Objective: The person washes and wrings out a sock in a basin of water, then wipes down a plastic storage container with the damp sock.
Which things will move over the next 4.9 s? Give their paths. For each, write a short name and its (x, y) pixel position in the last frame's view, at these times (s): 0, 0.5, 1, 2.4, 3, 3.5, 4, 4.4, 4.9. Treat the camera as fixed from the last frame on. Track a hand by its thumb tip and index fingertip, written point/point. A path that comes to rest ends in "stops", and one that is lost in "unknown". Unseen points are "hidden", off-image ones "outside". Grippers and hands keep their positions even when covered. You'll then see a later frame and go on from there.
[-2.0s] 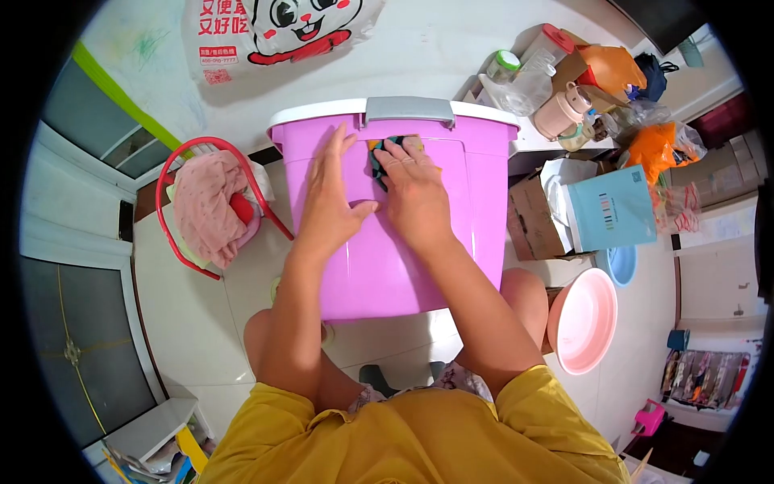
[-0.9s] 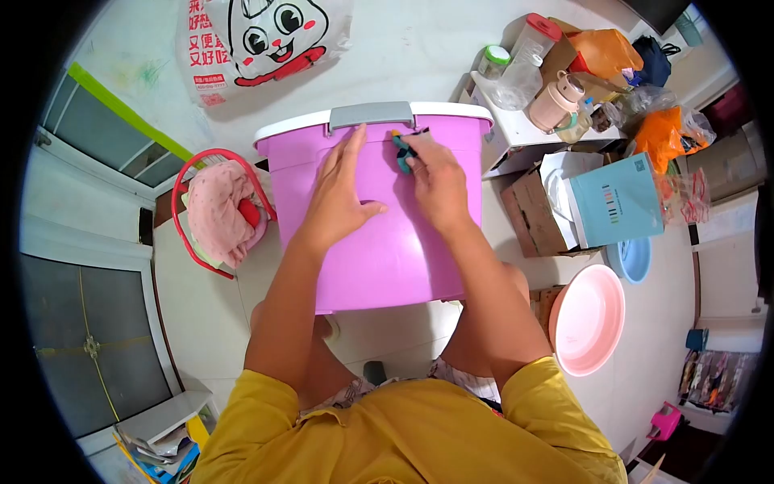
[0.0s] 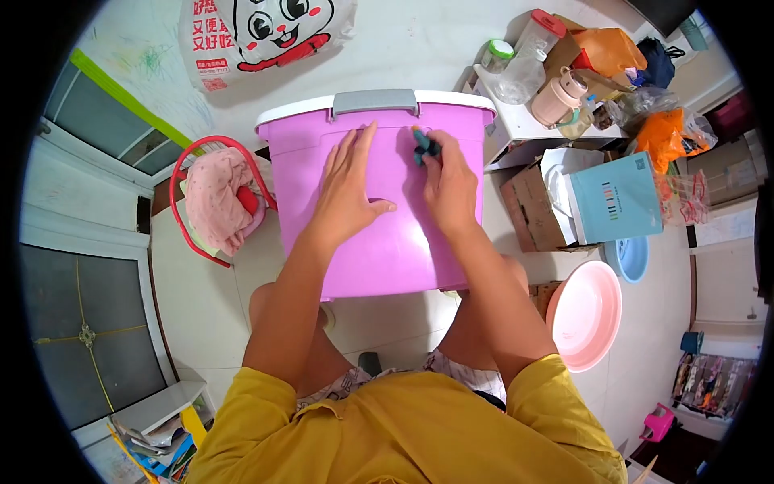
dark teal and orange patterned sock: (424, 146) (411, 164) (408, 140) (338, 173) (325, 189) (334, 178) (336, 221) (355, 209) (342, 218)
left hand: (387, 203)/(374, 121) (388, 204)/(372, 123) (370, 218)/(343, 141) (341, 225)/(293, 152) (335, 237)/(286, 156) (330, 244)/(293, 158) (325, 241)/(301, 161) unknown
right hand: (428, 161)/(427, 135) (416, 177)/(414, 159) (417, 152)/(409, 132) (352, 182)/(333, 162) (345, 204)/(321, 186) (347, 189)/(330, 171) (334, 241)/(312, 219) (356, 231)/(348, 199) (338, 237)/(322, 211)

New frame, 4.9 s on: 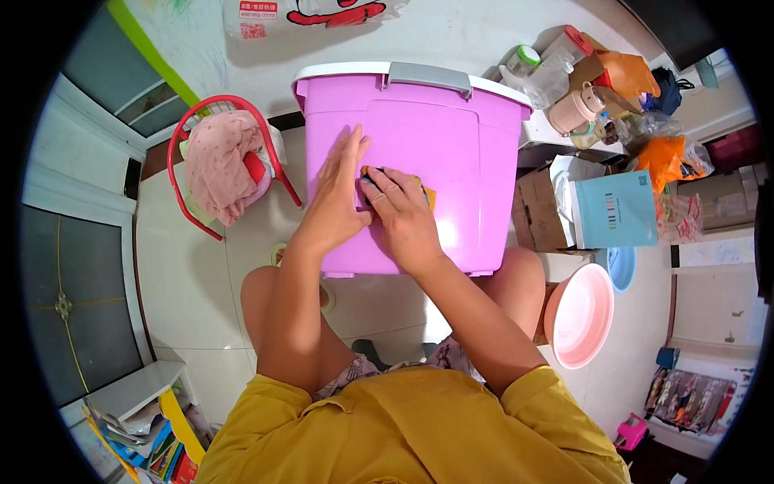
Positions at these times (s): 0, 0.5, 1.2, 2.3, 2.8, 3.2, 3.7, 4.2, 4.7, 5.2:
dark teal and orange patterned sock: (387, 189) (408, 180) (422, 177) (393, 179) (384, 179) (387, 176) (429, 173) (381, 171) (423, 164) (403, 178)
left hand: (369, 207)/(359, 122) (378, 213)/(361, 121) (381, 214)/(364, 121) (379, 212)/(360, 123) (369, 203)/(360, 124) (374, 205)/(364, 124) (387, 213)/(370, 128) (368, 204)/(358, 124) (383, 212)/(360, 124) (385, 213)/(365, 127)
right hand: (378, 209)/(367, 178) (400, 197)/(397, 166) (415, 194)/(412, 163) (394, 199)/(389, 167) (379, 204)/(371, 171) (386, 204)/(373, 177) (427, 195)/(421, 169) (377, 198)/(367, 168) (419, 187)/(417, 155) (394, 207)/(390, 177)

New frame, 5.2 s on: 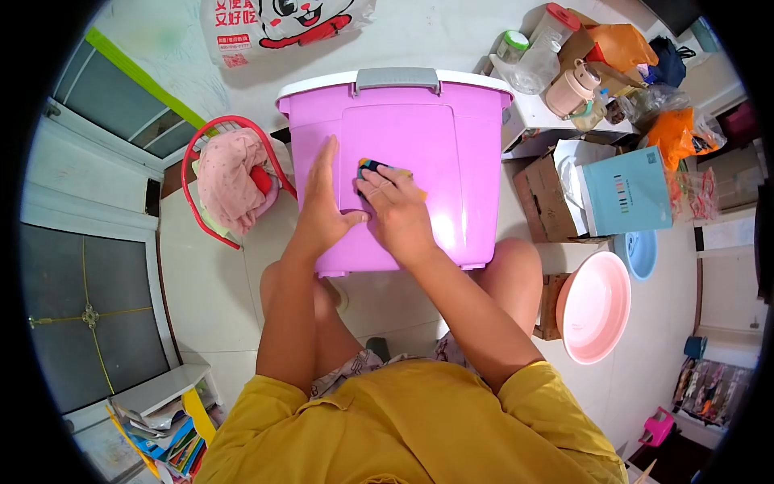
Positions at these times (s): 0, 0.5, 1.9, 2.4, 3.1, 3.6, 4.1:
dark teal and orange patterned sock: (376, 178) (367, 175) (434, 117) (436, 154) (433, 118) (433, 142) (436, 170)
left hand: (363, 213)/(332, 135) (364, 214)/(331, 137) (411, 201)/(406, 113) unknown
right hand: (371, 206)/(361, 178) (368, 208)/(357, 172) (449, 132)/(432, 111) (450, 174)/(434, 155) (444, 126)/(432, 107) (443, 158)/(430, 137) (443, 192)/(430, 167)

